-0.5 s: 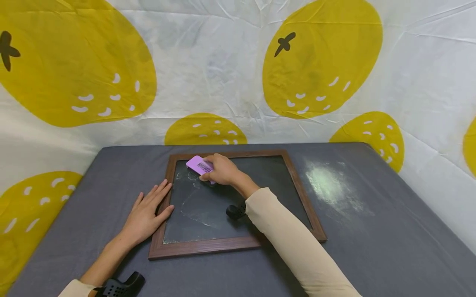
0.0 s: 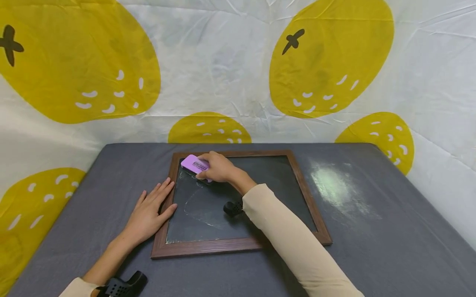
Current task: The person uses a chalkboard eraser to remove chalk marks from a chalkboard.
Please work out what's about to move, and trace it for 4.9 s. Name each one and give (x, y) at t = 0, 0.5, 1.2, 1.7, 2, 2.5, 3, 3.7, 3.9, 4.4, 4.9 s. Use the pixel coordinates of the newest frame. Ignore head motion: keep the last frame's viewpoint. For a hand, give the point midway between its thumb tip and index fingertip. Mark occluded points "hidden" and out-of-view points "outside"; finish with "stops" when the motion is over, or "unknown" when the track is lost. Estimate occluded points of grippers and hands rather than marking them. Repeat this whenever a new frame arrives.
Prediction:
purple chalkboard eraser: (195, 165) (193, 175) (196, 189) (199, 206) (203, 215) (213, 227) (240, 225) (286, 222) (294, 222) (295, 219) (320, 181)
right hand: (201, 168) (198, 176) (201, 192) (205, 210) (208, 219) (217, 230) (244, 228) (291, 224) (298, 225) (298, 219) (327, 185)

